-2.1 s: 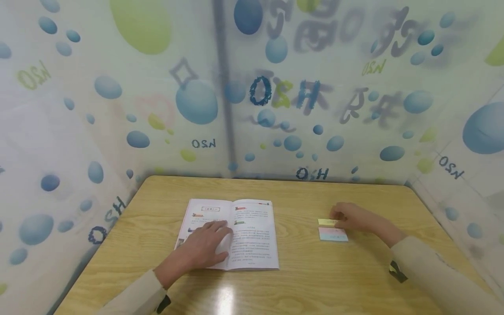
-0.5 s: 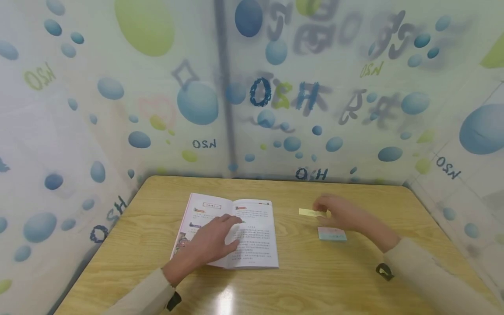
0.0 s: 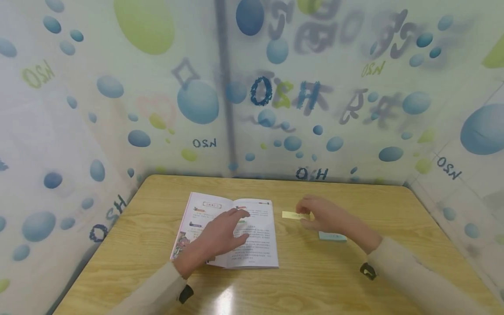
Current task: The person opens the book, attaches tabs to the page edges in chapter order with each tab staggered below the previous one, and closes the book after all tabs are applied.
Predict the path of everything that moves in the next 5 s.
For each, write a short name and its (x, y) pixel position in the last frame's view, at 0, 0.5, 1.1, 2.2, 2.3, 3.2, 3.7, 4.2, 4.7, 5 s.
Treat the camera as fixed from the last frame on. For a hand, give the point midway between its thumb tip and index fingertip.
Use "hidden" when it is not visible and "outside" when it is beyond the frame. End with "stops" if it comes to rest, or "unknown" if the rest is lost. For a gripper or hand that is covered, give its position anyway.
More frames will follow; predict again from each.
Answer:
yellow sticky tab pad: (295, 215) (285, 218) (279, 221) (272, 223) (272, 223) (272, 226) (272, 227) stops
left hand: (245, 225) (250, 222) (256, 225) (263, 227) (263, 227) (263, 229) stops
right hand: (296, 218) (285, 221) (280, 224) (272, 226) (273, 226) (275, 230) (276, 231) (275, 231) (277, 231) (274, 226)

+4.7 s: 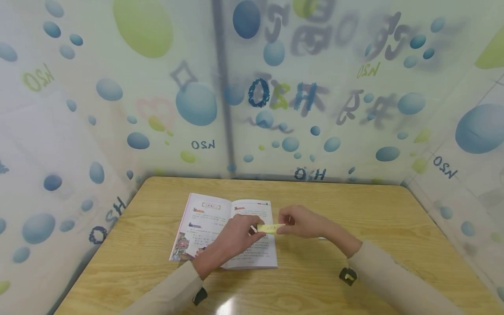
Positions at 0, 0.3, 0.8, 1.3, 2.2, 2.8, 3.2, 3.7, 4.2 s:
yellow sticky tab pad: (270, 229) (270, 230) (267, 231) (265, 231) (263, 231) (262, 244) (269, 259) (271, 271) (270, 275)
single yellow sticky tab: hidden (268, 227) (264, 225) (264, 224) (269, 218) (290, 213) (298, 213) (299, 217) (298, 220)
left hand: (261, 232) (261, 232) (261, 231) (259, 232) (256, 233) (255, 245) (263, 259) (262, 274) (260, 279)
right hand: (275, 231) (272, 226) (265, 223) (267, 222) (276, 216) (296, 212) (303, 212) (305, 216) (304, 219)

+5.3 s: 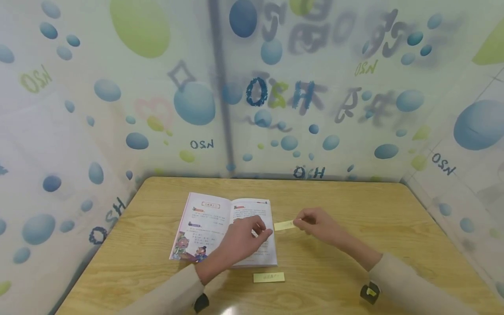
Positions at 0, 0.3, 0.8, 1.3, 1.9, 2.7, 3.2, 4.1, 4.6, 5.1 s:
single yellow sticky tab: (284, 225) (282, 226) (278, 228) (278, 229) (282, 216) (279, 212) (277, 214) stops
left hand: (264, 233) (264, 227) (264, 229) (263, 229) (256, 237) (251, 244) (253, 244) (260, 222) stops
right hand: (290, 225) (286, 225) (283, 227) (283, 228) (287, 217) (284, 213) stops

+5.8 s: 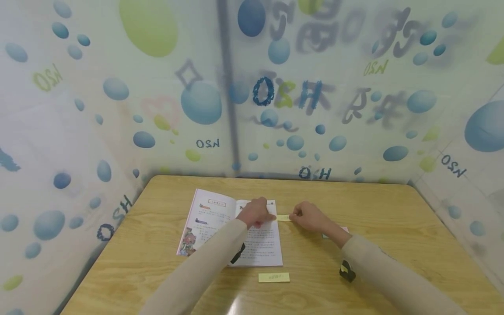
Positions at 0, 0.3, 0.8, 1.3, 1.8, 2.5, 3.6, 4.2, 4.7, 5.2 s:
single yellow sticky tab: (282, 218) (283, 217) (283, 217) (285, 217) (285, 217) (285, 217) (285, 217) (285, 217) (286, 216) (285, 206)
left hand: (266, 215) (267, 216) (267, 215) (263, 221) (245, 235) (239, 244) (240, 244) (241, 244) (242, 243) (257, 245)
right hand: (288, 219) (288, 219) (289, 218) (297, 225) (289, 239) (271, 249) (264, 257) (268, 254) (269, 250) (266, 240)

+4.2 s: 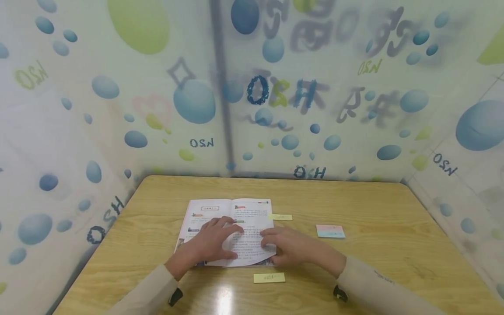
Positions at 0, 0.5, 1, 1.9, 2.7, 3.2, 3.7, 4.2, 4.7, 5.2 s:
single yellow sticky tab: (280, 217) (281, 216) (279, 206) (270, 193) (191, 193) (186, 202) (179, 215) stops
left hand: (236, 245) (237, 244) (252, 246) (237, 229) (192, 216) (189, 229) (214, 236) (219, 239) (224, 237) (250, 242)
right hand: (263, 254) (264, 250) (261, 240) (272, 245) (259, 256) (259, 257) (260, 258) (262, 258) (265, 256) (265, 251)

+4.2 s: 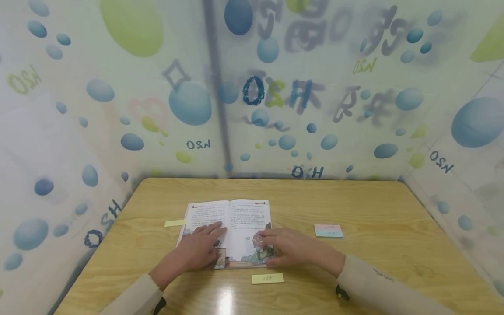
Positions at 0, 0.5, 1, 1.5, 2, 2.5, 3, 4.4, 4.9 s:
left hand: (216, 240) (222, 238) (248, 243) (251, 241) (239, 228) (208, 213) (204, 227) (228, 242) (243, 246)
right hand: (260, 259) (263, 256) (263, 251) (263, 240) (275, 232) (271, 240) (256, 249) (262, 252) (263, 246)

